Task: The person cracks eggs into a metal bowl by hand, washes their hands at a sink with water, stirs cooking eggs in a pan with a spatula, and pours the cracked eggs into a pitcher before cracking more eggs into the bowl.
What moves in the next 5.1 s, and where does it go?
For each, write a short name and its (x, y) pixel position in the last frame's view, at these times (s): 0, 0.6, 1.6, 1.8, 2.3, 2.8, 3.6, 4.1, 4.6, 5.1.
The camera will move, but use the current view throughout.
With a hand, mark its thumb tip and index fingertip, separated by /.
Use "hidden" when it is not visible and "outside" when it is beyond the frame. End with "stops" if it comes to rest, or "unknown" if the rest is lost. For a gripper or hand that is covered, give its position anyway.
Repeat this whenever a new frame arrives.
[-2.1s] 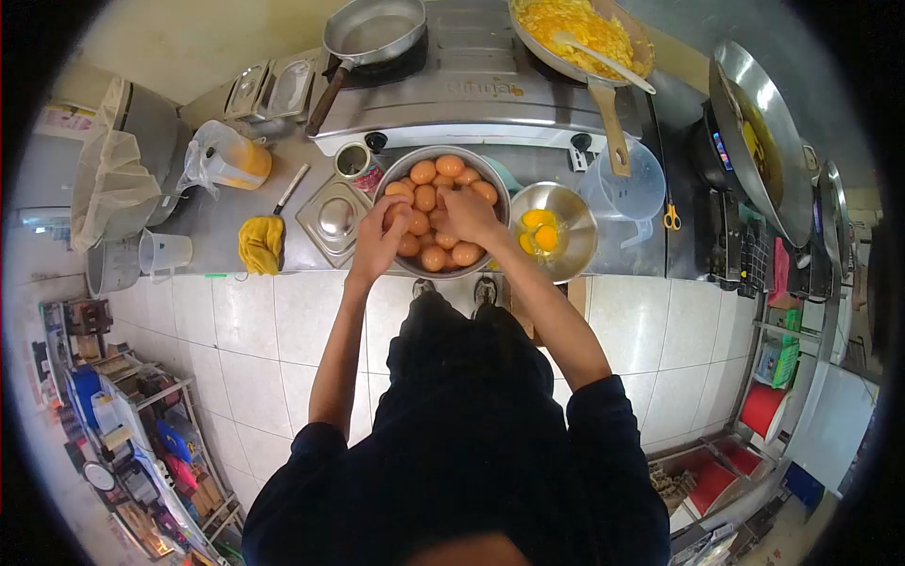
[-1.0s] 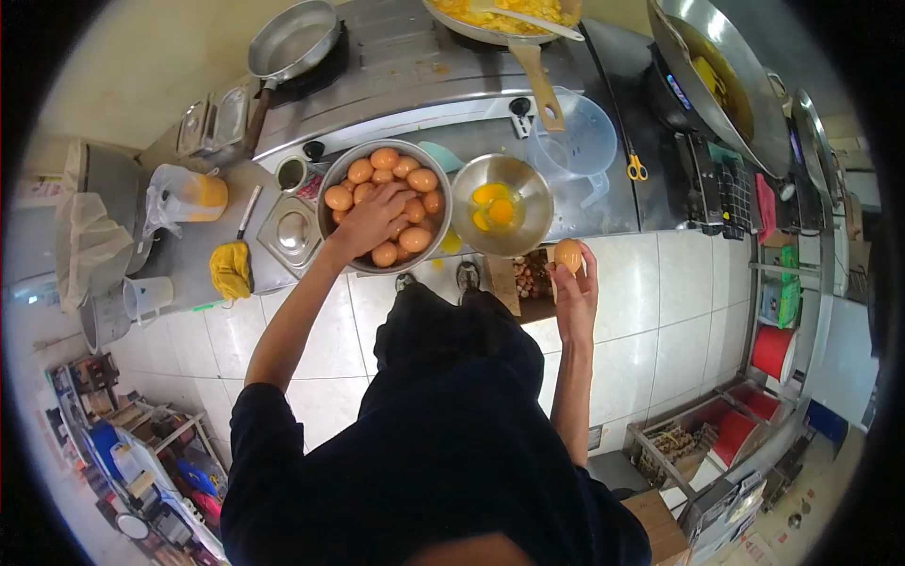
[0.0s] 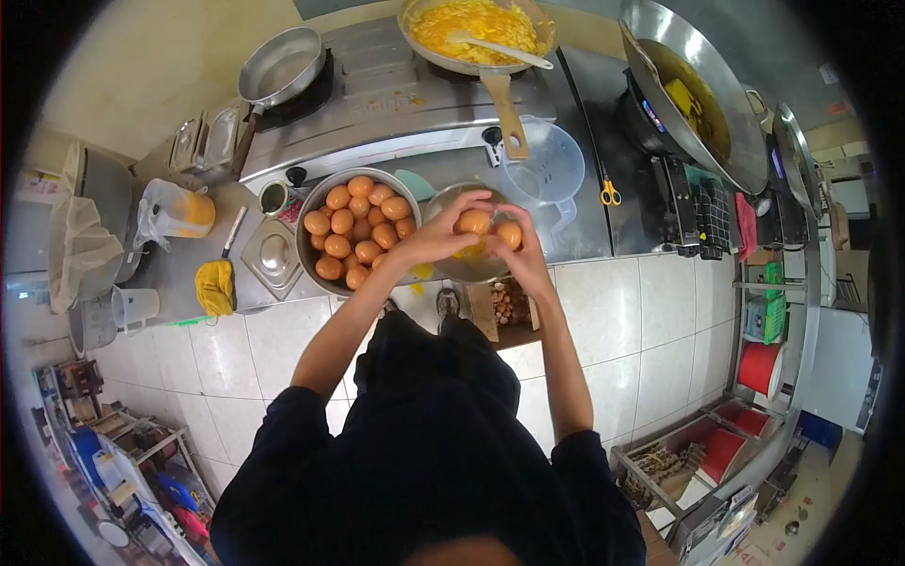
brown egg: (509, 235) (508, 237) (546, 346) (523, 315) (386, 242) hidden hidden hidden hidden hidden
left hand: (475, 237)/(489, 194) (474, 234)/(479, 211) (358, 247)/(360, 225) (353, 250)/(351, 224) (352, 250)/(352, 231) (478, 346)/(493, 322) outside outside (665, 547)/(664, 545) (699, 529)/(699, 528)
right hand: (488, 241)/(496, 212) (492, 238)/(495, 210) (533, 339)/(549, 333) (513, 318)/(524, 305) (383, 247)/(390, 215) (497, 546)/(507, 547) outside outside outside (696, 550)/(696, 548)

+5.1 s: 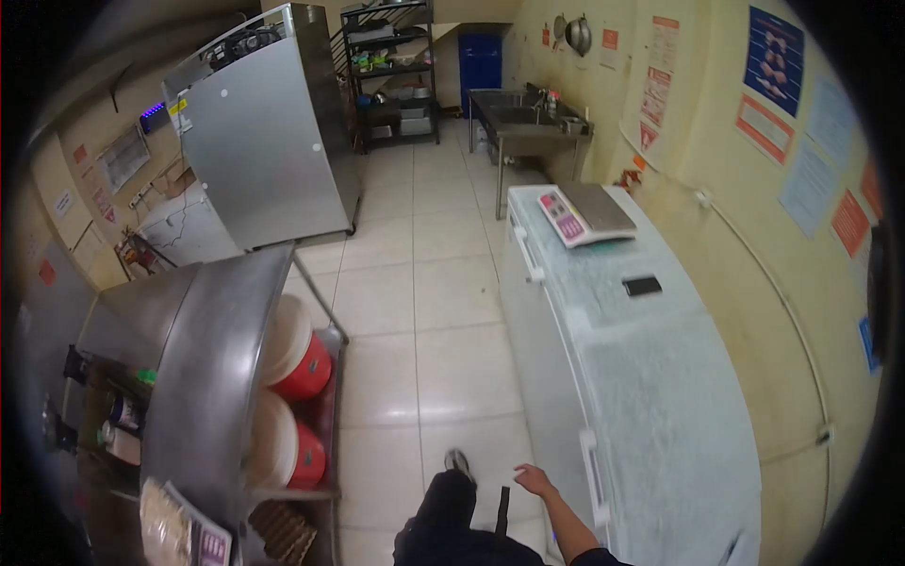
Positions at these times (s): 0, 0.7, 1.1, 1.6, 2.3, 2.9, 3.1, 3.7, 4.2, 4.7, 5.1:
left hand: (370, 536)/(368, 535) (400, 240)/(401, 241) (416, 195)/(416, 197) (449, 101)/(448, 102) (519, 109)/(521, 114) (534, 122)/(534, 128) (533, 124)/(533, 132) (529, 102)/(529, 104) (530, 72)/(529, 74) (525, 120)/(525, 123) (530, 118)/(532, 122)
right hand: (514, 482)/(514, 473) (480, 193)/(481, 194) (480, 129)/(482, 128) (510, 95)/(512, 94) (545, 99)/(548, 100) (528, 119)/(529, 125) (532, 116)/(532, 123) (526, 114)/(532, 117) (524, 120)/(525, 123) (533, 116)/(533, 116) (528, 121)/(529, 123)

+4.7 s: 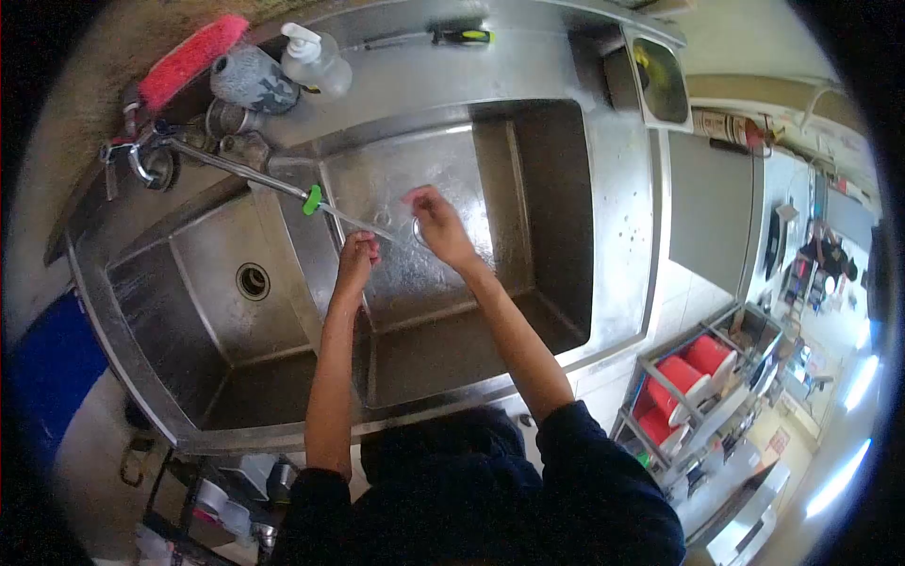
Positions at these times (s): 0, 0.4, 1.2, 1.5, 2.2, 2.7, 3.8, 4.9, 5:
chrome faucet handle: (151, 133) (151, 133) (170, 113) (113, 201) hidden hidden hidden hidden hidden
left hand: (366, 235)/(374, 232) (335, 209)/(354, 195) (307, 397)/(326, 395) (245, 438)/(245, 417) (703, 381)/(716, 358) (761, 357)/(762, 348) (795, 303)/(793, 301) (801, 294)/(798, 293) (796, 289)/(793, 288)
right hand: (413, 209)/(403, 205) (344, 216)/(347, 207) (162, 110)/(182, 89) (190, 241)/(189, 217) (693, 448)/(691, 432) (697, 416)/(689, 408) (780, 322)/(775, 321) (804, 318)/(802, 319) (803, 319)/(800, 322)

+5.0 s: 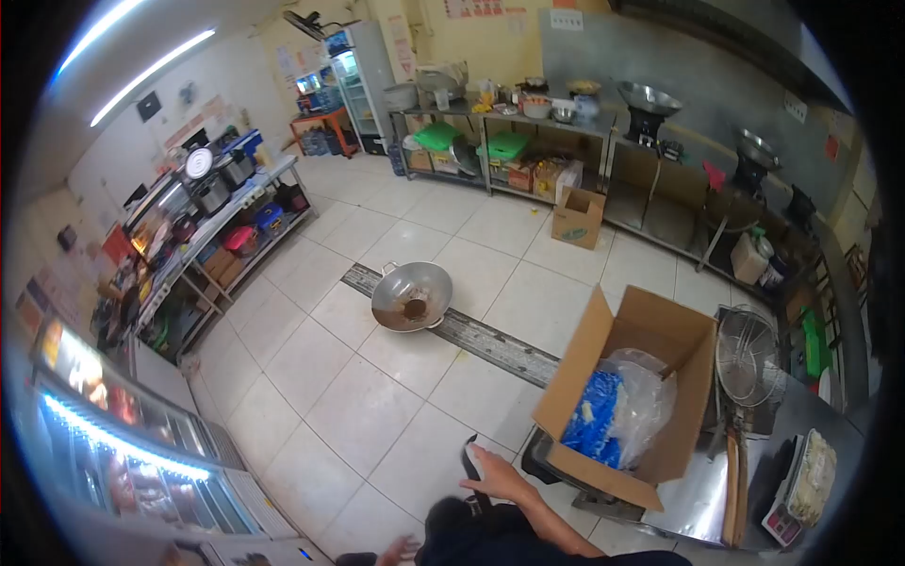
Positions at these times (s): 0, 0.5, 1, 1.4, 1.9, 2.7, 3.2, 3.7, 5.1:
broken eggshell piece: hidden (534, 210) (534, 210) (534, 210) (534, 210) (549, 186) hidden hidden hidden
left hand: (401, 529)/(408, 528) (381, 356)/(384, 359) (433, 250)/(434, 255) (459, 223)/(462, 229) (502, 197)/(490, 201) (506, 197)/(497, 202) (494, 182)/(496, 185) (528, 96)/(528, 94) (530, 93)/(534, 97)
right hand: (459, 482)/(469, 449) (484, 300)/(493, 300) (526, 218)/(530, 220) (532, 164)/(533, 164) (534, 212)/(535, 210) (549, 188)/(549, 188) (560, 162)/(567, 158) (565, 108)/(568, 107) (539, 97)/(541, 94)

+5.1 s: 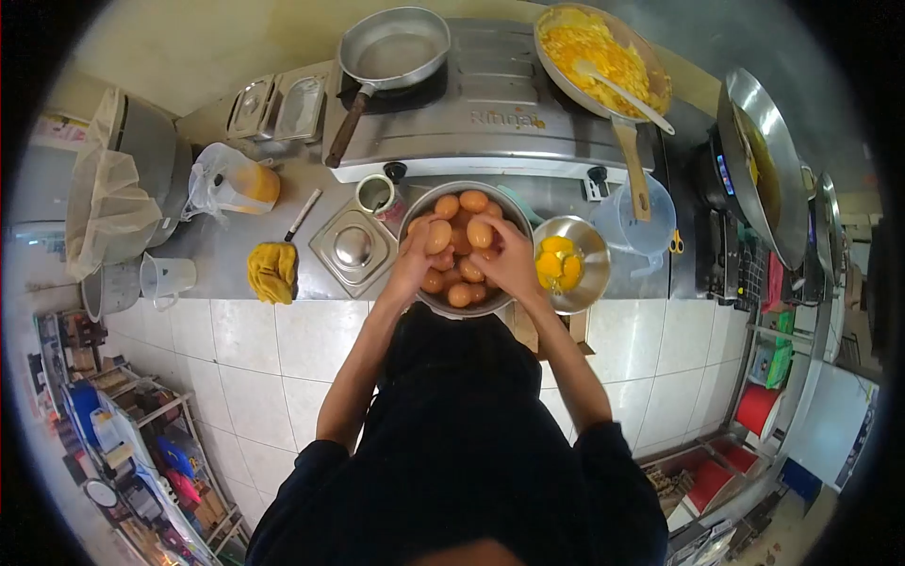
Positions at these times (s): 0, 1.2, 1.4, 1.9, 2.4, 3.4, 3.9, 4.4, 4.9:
brown egg: (479, 233) (606, 271) (601, 272) (609, 269) (605, 292) (596, 283) (601, 299) (613, 330) (623, 356)
brown egg: (437, 236) (590, 253) (587, 253) (595, 248) (568, 252) (577, 252) (568, 233) (583, 254) hidden
left hand: (425, 224)/(443, 218) (584, 267)/(598, 244) (578, 267)/(595, 243) (579, 252)/(595, 237) (555, 253)/(568, 239) (573, 237)/(576, 232) (567, 225)/(567, 219) (576, 248)/(573, 242) (622, 348)/(635, 332)
right hand: (479, 252)/(481, 220) (588, 267)/(598, 246) (584, 267)/(595, 246) (595, 265)/(603, 246) (601, 285)/(610, 274) (583, 271)/(585, 267) (593, 285)/(588, 281) (592, 314)/(597, 300) (611, 360)/(616, 356)

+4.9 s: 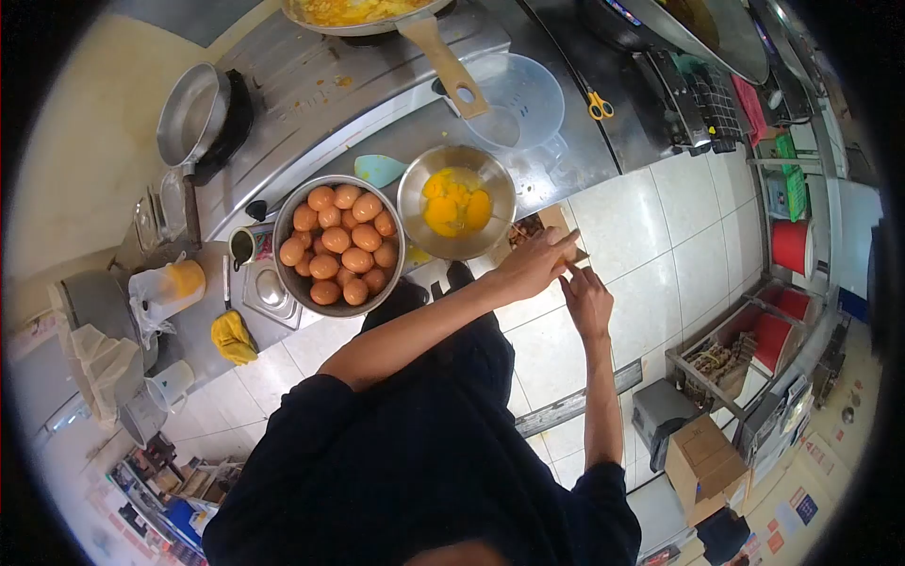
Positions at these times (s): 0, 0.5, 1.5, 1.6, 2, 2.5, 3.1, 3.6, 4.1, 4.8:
brown egg: (574, 273) (601, 292) (342, 238) (348, 240) (452, 212) (481, 203) (495, 198) (429, 229) (366, 263) hidden
brown egg: hidden hidden (329, 238) (339, 236) (409, 211) (449, 197) (444, 179) hidden hidden hidden
left hand: (561, 268)/(570, 242) (349, 247)/(345, 228) (291, 228)/(336, 211) (308, 223)/(349, 207) (400, 211)/(404, 189) (450, 221)/(450, 181) (448, 206)/(452, 164) (372, 253)/(362, 229) (346, 268)/(343, 250) (363, 260)/(348, 239)
right hand: (566, 281)/(569, 273) (593, 293)/(603, 282) (342, 260)/(341, 230) (352, 257)/(355, 224) (438, 214)/(442, 178) (463, 210)/(456, 180) (475, 204)/(469, 175) (550, 269)/(571, 250) (374, 272)/(360, 241) (473, 283)/(479, 271)

